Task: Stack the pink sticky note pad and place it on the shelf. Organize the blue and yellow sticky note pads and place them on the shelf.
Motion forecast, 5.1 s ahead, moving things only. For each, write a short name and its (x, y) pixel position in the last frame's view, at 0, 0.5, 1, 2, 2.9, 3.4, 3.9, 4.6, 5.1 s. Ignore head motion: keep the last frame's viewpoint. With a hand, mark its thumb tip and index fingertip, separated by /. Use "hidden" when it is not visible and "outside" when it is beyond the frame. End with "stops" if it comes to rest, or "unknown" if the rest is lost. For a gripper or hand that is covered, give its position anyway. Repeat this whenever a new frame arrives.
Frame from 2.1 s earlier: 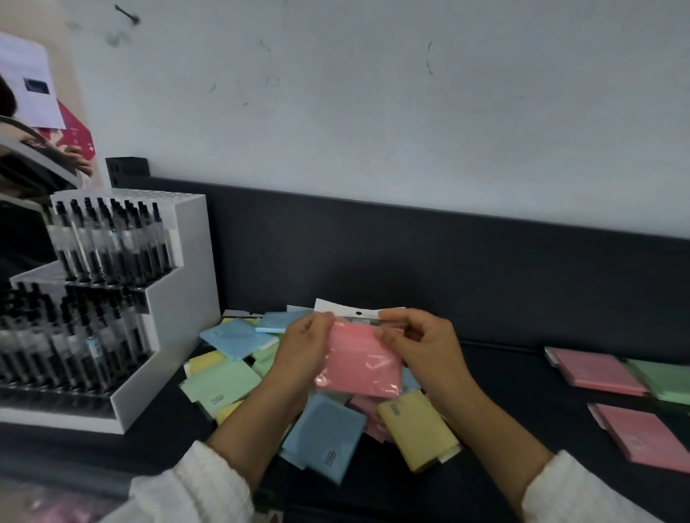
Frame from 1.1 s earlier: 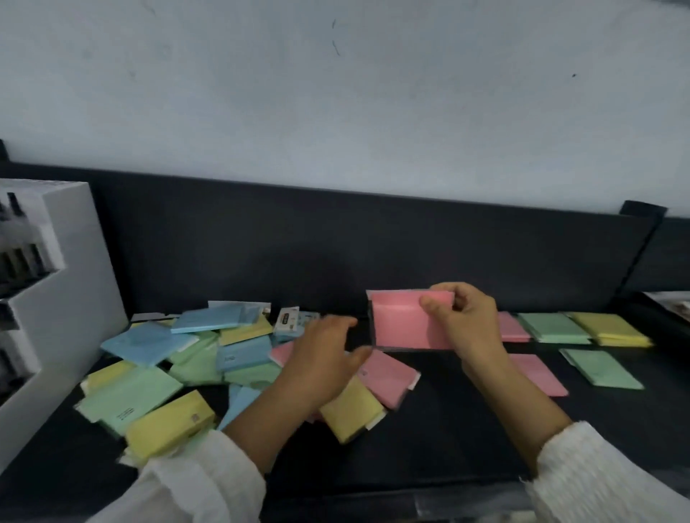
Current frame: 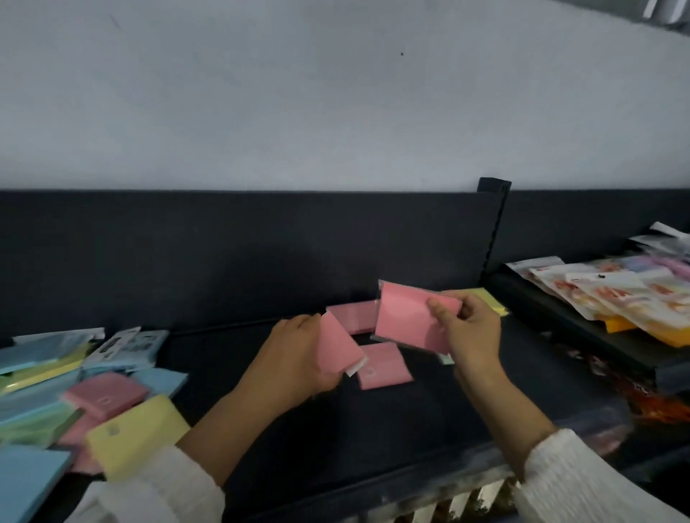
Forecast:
large pink sticky note pad: (416, 318) (450, 299) (418, 281) (363, 315) stops
square pink sticky note pad: (334, 347) (394, 359) (385, 341) (379, 361) stops
square blue sticky note pad: (24, 480) (24, 480) (24, 480) (24, 480) (28, 486) (30, 490) (34, 443) (247, 372) (407, 355)
square yellow sticky note pad: (138, 435) (138, 435) (138, 435) (138, 435) (138, 435) (117, 437) (107, 424) (304, 371) (493, 337)
left hand: (349, 378)/(327, 342) (397, 386)/(397, 338) (408, 349)/(368, 304) (362, 334)/(327, 329) (133, 429)/(104, 392) (40, 501)/(1, 429) (38, 473)/(21, 395) (256, 405)/(240, 308) (426, 385)/(416, 321)
right hand: (430, 297)/(436, 296) (456, 278)/(464, 274) (424, 263)/(426, 256) (372, 294)/(372, 278) (203, 373)/(213, 348) (90, 484)/(142, 375) (95, 465)/(139, 383) (309, 406)/(320, 353) (451, 365)/(459, 306)

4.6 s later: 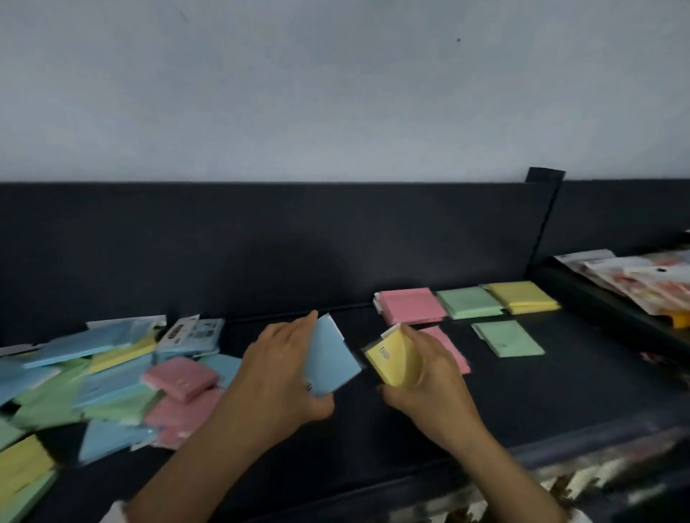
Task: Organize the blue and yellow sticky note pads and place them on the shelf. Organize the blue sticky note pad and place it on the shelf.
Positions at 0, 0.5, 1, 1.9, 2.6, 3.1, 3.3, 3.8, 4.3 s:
square blue sticky note pad: (327, 358) (497, 344) (498, 340) (495, 317) (376, 360) (380, 364) stops
square yellow sticky note pad: (394, 358) (526, 336) (540, 337) (573, 337) (565, 334) stops
left hand: (341, 389)/(320, 296) (500, 376)/(486, 313) (501, 374)/(477, 301) (502, 342)/(492, 278) (382, 377)/(381, 333) (389, 379)/(378, 326) (356, 376)/(339, 335) (184, 414)/(174, 369) (48, 408)/(59, 358)
right hand: (386, 392)/(392, 341) (520, 358)/(524, 299) (537, 370)/(539, 299) (589, 354)/(541, 309) (458, 320)/(436, 294) (454, 319)/(431, 295) (428, 328)/(406, 305) (289, 358)/(267, 328) (153, 351)/(173, 323)

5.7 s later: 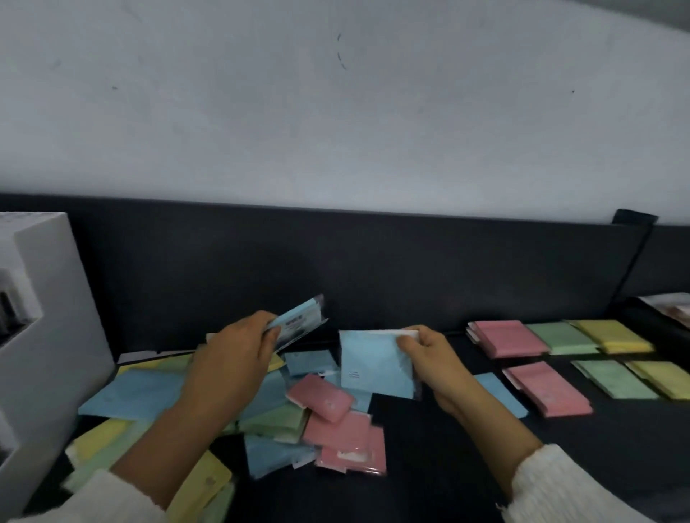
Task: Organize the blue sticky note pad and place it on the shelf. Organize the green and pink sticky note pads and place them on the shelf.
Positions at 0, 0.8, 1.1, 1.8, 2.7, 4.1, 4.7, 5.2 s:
large blue sticky note pad: (378, 362) (440, 348) (436, 356) (446, 364) (446, 364) hidden hidden hidden
large blue sticky note pad: (291, 325) (381, 331) (392, 331) (451, 328) (435, 351) stops
square green sticky note pad: (108, 458) (108, 458) (108, 458) (108, 458) (108, 458) (147, 455) (164, 404) (368, 438)
small pink sticky note pad: (320, 397) (320, 397) (320, 397) (320, 397) (320, 397) (240, 441) (263, 424) (454, 430)
left hand: (277, 323)/(277, 319) (372, 328)/(372, 321) (388, 331)/(387, 328) (453, 331)/(452, 323) (314, 364)/(306, 344) (155, 477)/(146, 409) (156, 420)/(156, 406) (371, 433)/(362, 391)
right hand: (399, 338)/(392, 338) (460, 315)/(463, 311) (455, 324)/(463, 323) (470, 325)/(455, 293) (461, 357)/(448, 364) (220, 476)/(226, 409) (239, 458)/(269, 380) (441, 461)/(455, 393)

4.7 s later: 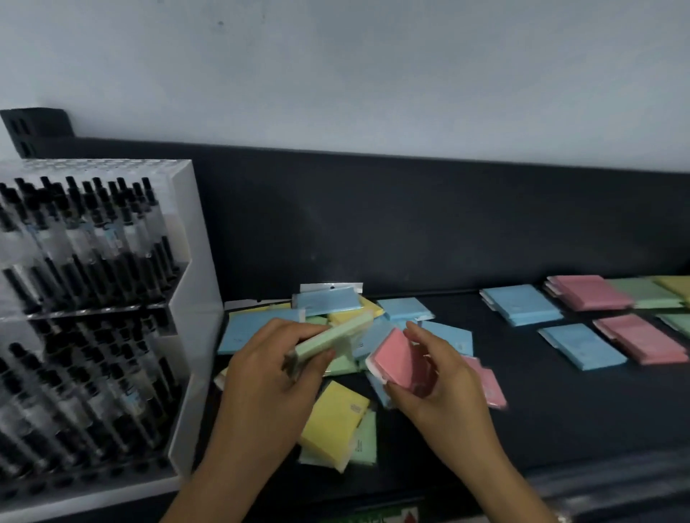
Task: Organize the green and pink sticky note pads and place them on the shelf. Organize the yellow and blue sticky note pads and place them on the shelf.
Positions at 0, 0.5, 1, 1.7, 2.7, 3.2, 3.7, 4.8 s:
square green sticky note pad: (331, 339) (512, 371) (642, 369) (628, 306) outside outside stops
small pink sticky note pad: (400, 361) (621, 372) outside outside outside stops
left hand: (332, 352)/(336, 339) (528, 367)/(527, 328) (675, 361)/(650, 324) (649, 294)/(639, 278) outside outside outside (375, 431)/(326, 382)
right hand: (386, 389)/(404, 322) (576, 396)/(591, 335) outside outside outside outside outside/(683, 323) (395, 370)/(373, 352)

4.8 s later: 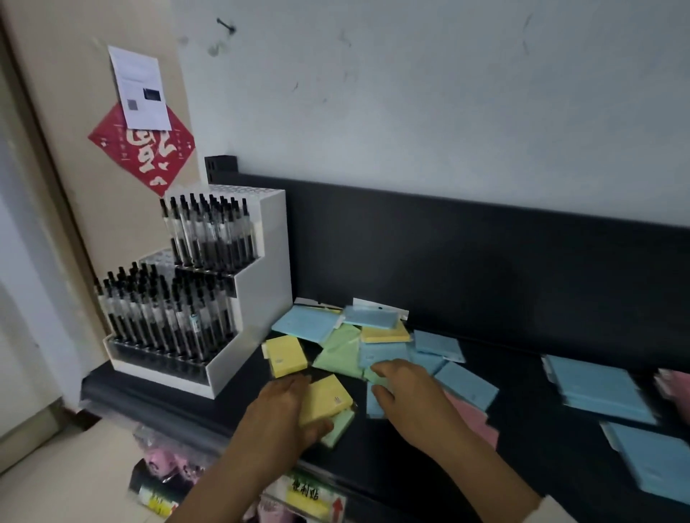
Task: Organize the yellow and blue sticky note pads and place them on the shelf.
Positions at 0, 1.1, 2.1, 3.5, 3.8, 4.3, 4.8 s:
small yellow sticky note pad: (321, 399) (330, 346) (539, 462) outside outside outside outside
square blue sticky note pad: (384, 354) (411, 336) (668, 416) (636, 446) stops
left hand: (336, 415)/(318, 365) (334, 353)/(326, 316) (571, 496)/(555, 412) outside outside outside outside
right hand: (374, 376)/(367, 357) (419, 334)/(410, 343) outside/(679, 413) outside outside outside outside

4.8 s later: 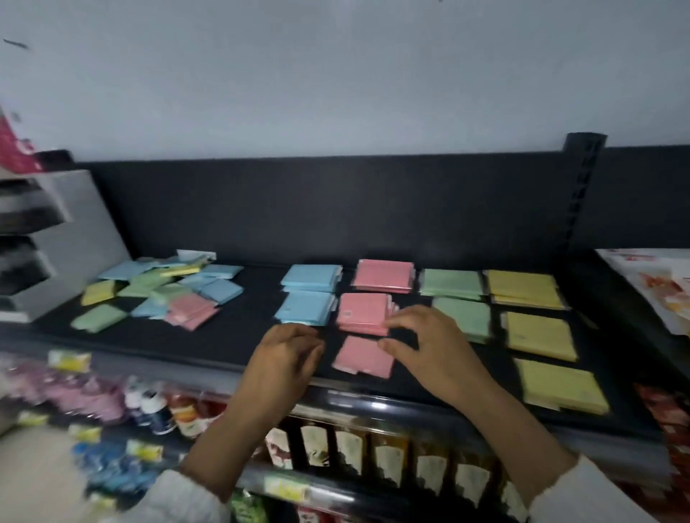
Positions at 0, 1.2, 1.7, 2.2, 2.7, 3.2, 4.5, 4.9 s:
small yellow sticky note pad: (99, 292) (99, 292) (107, 291) (136, 302) (131, 291) (154, 283) (242, 291) (253, 282)
large blue sticky note pad: (128, 270) (128, 270) (128, 270) (128, 272) (131, 245) (168, 253) (308, 257) (313, 275)
left hand: (317, 353)/(321, 352) (86, 320)/(101, 297) (82, 286)/(92, 282) (114, 295)/(109, 283) (91, 292)/(106, 274) (112, 286)/(122, 251) (211, 293)/(214, 250) (229, 278)/(226, 240)
right hand: (374, 336)/(374, 317) (106, 288)/(118, 273) (109, 264)/(112, 259) (116, 274)/(126, 257) (117, 247)/(122, 242) (158, 260)/(151, 252) (316, 253)/(312, 245) (321, 277)/(316, 266)

